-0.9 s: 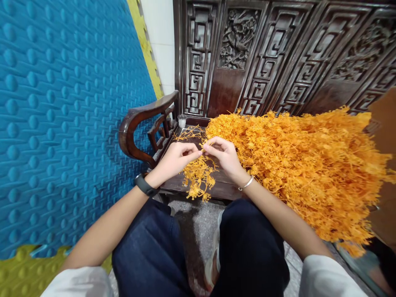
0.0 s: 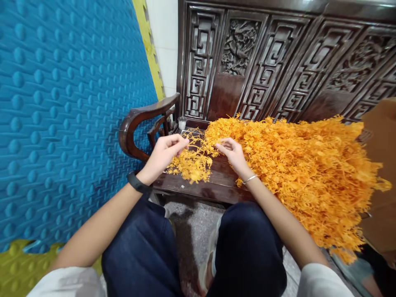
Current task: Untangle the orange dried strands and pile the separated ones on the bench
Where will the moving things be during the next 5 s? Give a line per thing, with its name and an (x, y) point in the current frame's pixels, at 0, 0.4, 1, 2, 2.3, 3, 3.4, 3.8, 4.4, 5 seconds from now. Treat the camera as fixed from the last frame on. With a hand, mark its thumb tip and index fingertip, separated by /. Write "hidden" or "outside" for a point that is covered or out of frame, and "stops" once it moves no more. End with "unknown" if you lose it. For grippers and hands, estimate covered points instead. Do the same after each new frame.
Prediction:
orange branching sprig: (197, 160) (197, 159) (195, 146) (199, 140) (199, 146) (190, 166) (190, 167) (194, 158) (194, 174) (194, 175)
left hand: (190, 141)/(186, 151) (191, 144)/(187, 142) (186, 134)/(183, 136) (171, 126)/(165, 128) (176, 130)/(175, 135) (204, 165)/(199, 155) (204, 162)/(201, 153) (202, 160)/(197, 159) (202, 151)/(199, 158) (208, 159)/(198, 164)
right hand: (215, 145)/(219, 144) (204, 155)/(203, 149) (204, 150)/(204, 135) (220, 139)/(218, 132) (214, 145)/(215, 143) (205, 149)/(198, 152) (204, 151)/(206, 150) (204, 150)/(204, 146) (201, 156)/(202, 153) (205, 151)/(207, 151)

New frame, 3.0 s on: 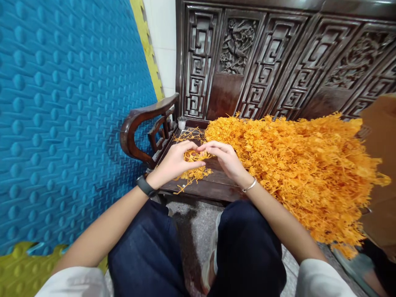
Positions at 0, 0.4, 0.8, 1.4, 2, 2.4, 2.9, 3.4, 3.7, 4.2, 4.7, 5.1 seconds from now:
orange branching sprig: (192, 165) (192, 166) (195, 158) (196, 173) (196, 174) (195, 175) (192, 171) (187, 160) (190, 170) (179, 162) (188, 154) (186, 153)
left hand: (206, 164)/(200, 154) (205, 161)/(202, 152) (203, 159)/(199, 158) (203, 150)/(200, 157) (209, 157)/(199, 163) (203, 151)/(199, 160) (207, 158)/(203, 165) (205, 150)/(202, 158) (195, 153)/(192, 161) (184, 142)/(183, 148) (184, 137)/(184, 142) (179, 134)/(179, 138)
right hand: (206, 148)/(199, 151) (205, 150)/(207, 148) (206, 149)/(205, 145) (203, 155)/(204, 152) (206, 150)/(208, 150) (205, 153)/(207, 152) (208, 151)/(212, 146) (206, 141)/(212, 138) (233, 133)/(235, 132) (215, 145)/(211, 148) (209, 144)/(206, 146) (207, 194)/(206, 197)

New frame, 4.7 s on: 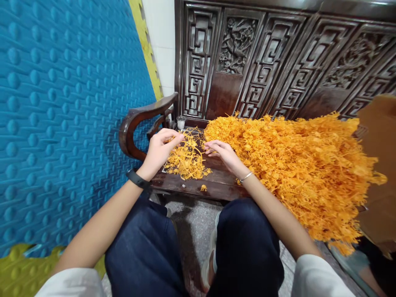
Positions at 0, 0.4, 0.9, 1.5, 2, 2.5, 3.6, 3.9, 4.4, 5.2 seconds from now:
orange branching sprig: (187, 153) (186, 152) (185, 153) (193, 155) (199, 154) (196, 165) (191, 172) (180, 174) (181, 174) (170, 176)
small orange floret: (204, 188) (203, 189) (204, 170) hidden hidden hidden hidden hidden hidden hidden
left hand: (184, 137)/(183, 141) (179, 133)/(179, 137) (180, 133)/(179, 137) (194, 142)/(194, 145) (192, 134)/(194, 146) (210, 158)/(209, 149) (205, 152)/(201, 154) (208, 157)/(206, 163) (206, 152)/(201, 160) (187, 144)/(183, 151)
right hand: (209, 144)/(206, 146) (207, 193)/(206, 196) (204, 178)/(199, 168) (199, 152)/(201, 147) (215, 141)/(210, 140) (204, 150)/(206, 142) (207, 148)/(205, 145) (208, 148)/(206, 145) (203, 146)/(205, 145) (209, 150)/(207, 149)

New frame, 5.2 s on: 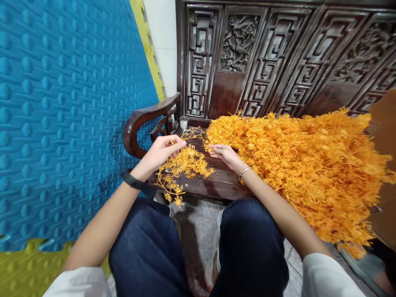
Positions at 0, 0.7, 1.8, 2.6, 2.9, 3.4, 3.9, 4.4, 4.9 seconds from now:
orange branching sprig: (172, 175) (184, 174) (186, 178) (189, 165) (192, 165) (193, 160) (193, 154) (193, 170) (182, 173)
left hand: (188, 144)/(185, 151) (190, 144)/(188, 148) (201, 154)/(198, 162) (197, 147)/(194, 148) (198, 145)/(200, 145) (202, 146)/(195, 146) (204, 147)/(200, 151) (202, 145)/(198, 135) (208, 157)/(205, 160)
right hand: (211, 150)/(209, 148) (210, 142)/(205, 139) (203, 153)/(206, 151) (214, 152)/(215, 150) (210, 154)/(209, 150) (198, 155)/(199, 149) (205, 147)/(204, 145) (201, 156)/(197, 147) (208, 148)/(210, 139)

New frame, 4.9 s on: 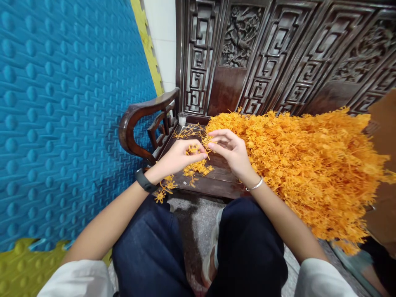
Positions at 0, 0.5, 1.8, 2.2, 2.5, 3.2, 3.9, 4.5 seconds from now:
orange branching sprig: (181, 171) (179, 169) (179, 164) (182, 168) (184, 164) (189, 161) (193, 164) (187, 173)
left hand: (208, 155)/(204, 158) (209, 154)/(205, 161) (197, 137)/(194, 147) (201, 147)/(195, 141) (186, 142)/(192, 138) (195, 134)/(192, 130) (207, 160)/(204, 155) (207, 154)/(204, 159)
right hand: (208, 145)/(210, 136) (208, 145)/(214, 132) (220, 135)/(215, 137) (205, 151)/(201, 148) (205, 156)/(202, 152) (214, 142)/(210, 138) (202, 151)/(206, 147) (207, 152)/(210, 150)

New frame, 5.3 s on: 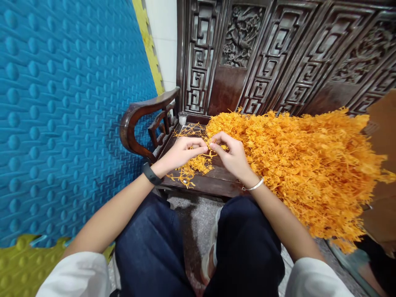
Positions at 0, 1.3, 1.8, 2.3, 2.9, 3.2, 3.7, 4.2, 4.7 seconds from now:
orange branching sprig: (187, 169) (187, 161) (191, 166) (195, 177) (188, 179) (199, 181) (192, 186) (194, 181) (197, 170)
left hand: (209, 151)/(207, 157) (190, 139)/(188, 139) (195, 133)/(192, 134) (202, 141)/(191, 142) (206, 155)/(204, 159) (206, 153)/(203, 158) (206, 156)/(200, 162) (206, 153)/(202, 159) (194, 146)/(191, 150)
right hand: (213, 141)/(215, 144) (203, 146)/(205, 147) (196, 153)/(198, 152) (201, 151)/(207, 149) (203, 151)/(200, 149) (205, 151)/(204, 145) (205, 154)/(204, 148) (208, 147)/(211, 138) (216, 150)/(217, 145)

